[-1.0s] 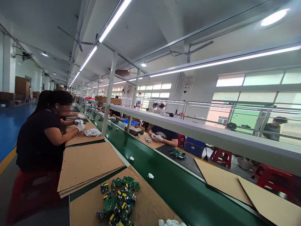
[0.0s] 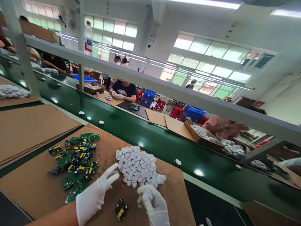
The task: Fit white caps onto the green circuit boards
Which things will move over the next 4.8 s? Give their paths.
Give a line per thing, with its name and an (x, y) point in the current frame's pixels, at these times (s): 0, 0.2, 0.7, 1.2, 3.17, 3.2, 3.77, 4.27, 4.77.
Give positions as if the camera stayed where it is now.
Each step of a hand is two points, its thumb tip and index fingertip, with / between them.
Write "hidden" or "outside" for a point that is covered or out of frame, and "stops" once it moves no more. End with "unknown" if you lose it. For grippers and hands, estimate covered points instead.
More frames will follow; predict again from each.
green circuit board with yellow parts: (121, 209) (121, 209) (124, 211) (125, 210) hidden hidden hidden (130, 190) (130, 190)
left hand: (107, 194)/(124, 180) (108, 204)/(122, 196) (118, 220)/(128, 196) (120, 215)/(125, 201) unknown

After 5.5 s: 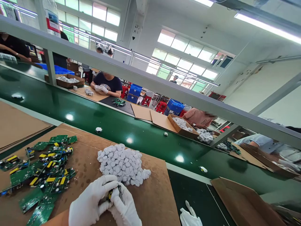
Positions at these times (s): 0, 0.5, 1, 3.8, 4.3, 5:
green circuit board with yellow parts: (111, 194) (112, 197) (111, 197) hidden hidden (115, 187)
right hand: (116, 189)/(111, 185) (114, 188)/(109, 188) (119, 185)/(115, 180) unknown

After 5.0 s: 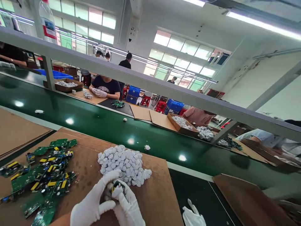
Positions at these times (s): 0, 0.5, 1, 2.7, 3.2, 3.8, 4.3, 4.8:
green circuit board with yellow parts: (115, 188) (115, 195) (116, 198) hidden hidden (116, 187) (115, 189) (113, 197)
white plastic cap: (117, 192) (116, 198) (113, 200) hidden hidden (117, 192) (117, 193) (117, 196)
left hand: (113, 199)/(118, 175) (112, 198)/(122, 185) (107, 205)/(122, 195) unknown
right hand: (117, 188)/(112, 180) (119, 190)/(115, 191) (108, 197)/(109, 193) (124, 164)/(121, 163) unknown

